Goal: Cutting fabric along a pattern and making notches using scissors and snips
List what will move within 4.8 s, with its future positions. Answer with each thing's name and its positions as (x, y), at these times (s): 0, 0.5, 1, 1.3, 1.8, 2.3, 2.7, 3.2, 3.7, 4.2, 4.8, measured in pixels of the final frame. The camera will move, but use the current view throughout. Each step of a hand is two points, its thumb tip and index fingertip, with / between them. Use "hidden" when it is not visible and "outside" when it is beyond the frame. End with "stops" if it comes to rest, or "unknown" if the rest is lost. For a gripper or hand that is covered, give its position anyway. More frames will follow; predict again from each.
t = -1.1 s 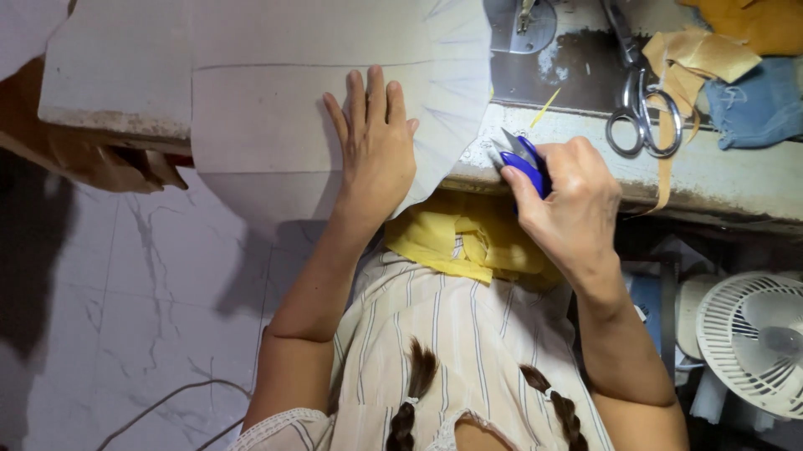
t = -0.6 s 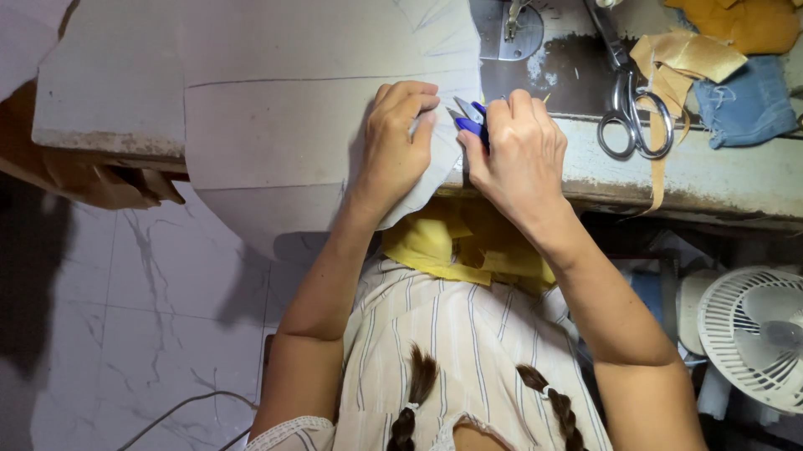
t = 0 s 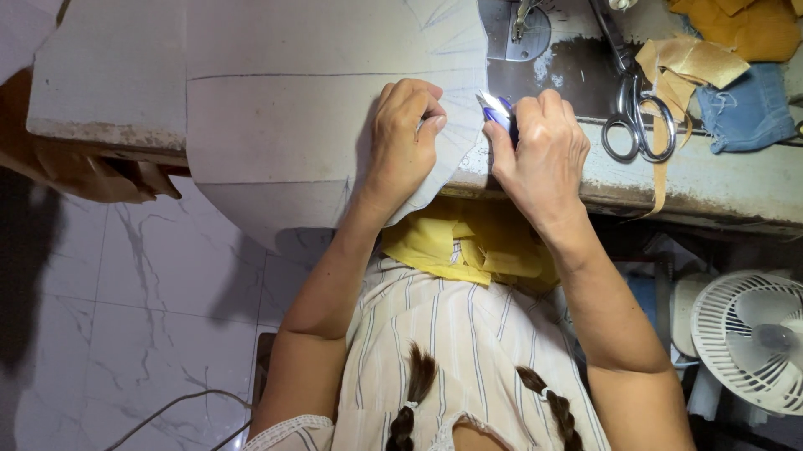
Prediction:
blue thread snips: (497, 113) (458, 140) (480, 151) (472, 161) (489, 157) (470, 165) (429, 156) (557, 147) (570, 146) (509, 165) (479, 131)
left hand: (436, 121)/(433, 124) (421, 104)/(422, 107) (425, 116)/(425, 120) (436, 146)/(433, 148) (434, 142)/(428, 150) (417, 129)/(412, 139) (415, 128)/(410, 135) (443, 155)/(467, 158) (488, 264)/(500, 266) (440, 143)/(444, 98) (445, 127)/(441, 127)
right hand: (489, 125)/(524, 129) (450, 150)/(484, 145) (470, 160)/(508, 163) (465, 173)/(493, 163) (480, 167)/(509, 159) (460, 175)/(489, 169) (428, 168)/(449, 167) (545, 145)/(566, 141) (557, 147)/(579, 141) (498, 173)/(526, 161) (471, 141)/(506, 144)

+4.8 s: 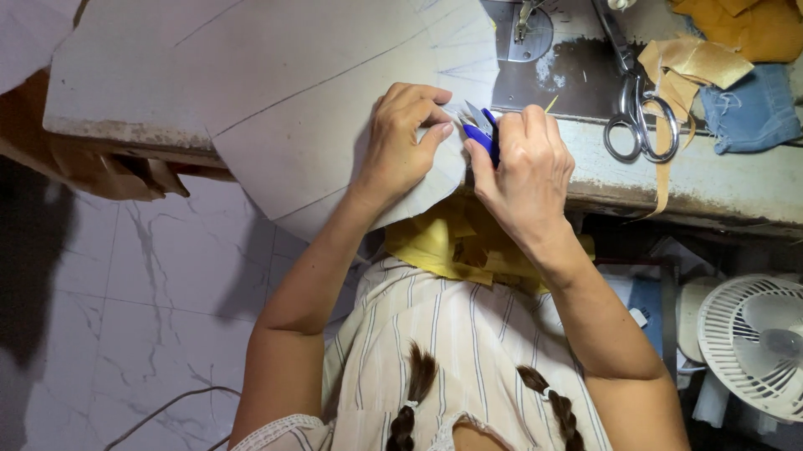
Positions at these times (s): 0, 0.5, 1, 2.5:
blue thread snips: (481, 130) (497, 133) (455, 148) (486, 182)
left hand: (447, 126)/(443, 126) (440, 128)/(437, 131) (427, 112)/(426, 117) (435, 148)/(431, 159)
right hand: (472, 140)/(507, 143) (489, 142)/(521, 147) (445, 158)/(481, 153) (478, 190)/(503, 185)

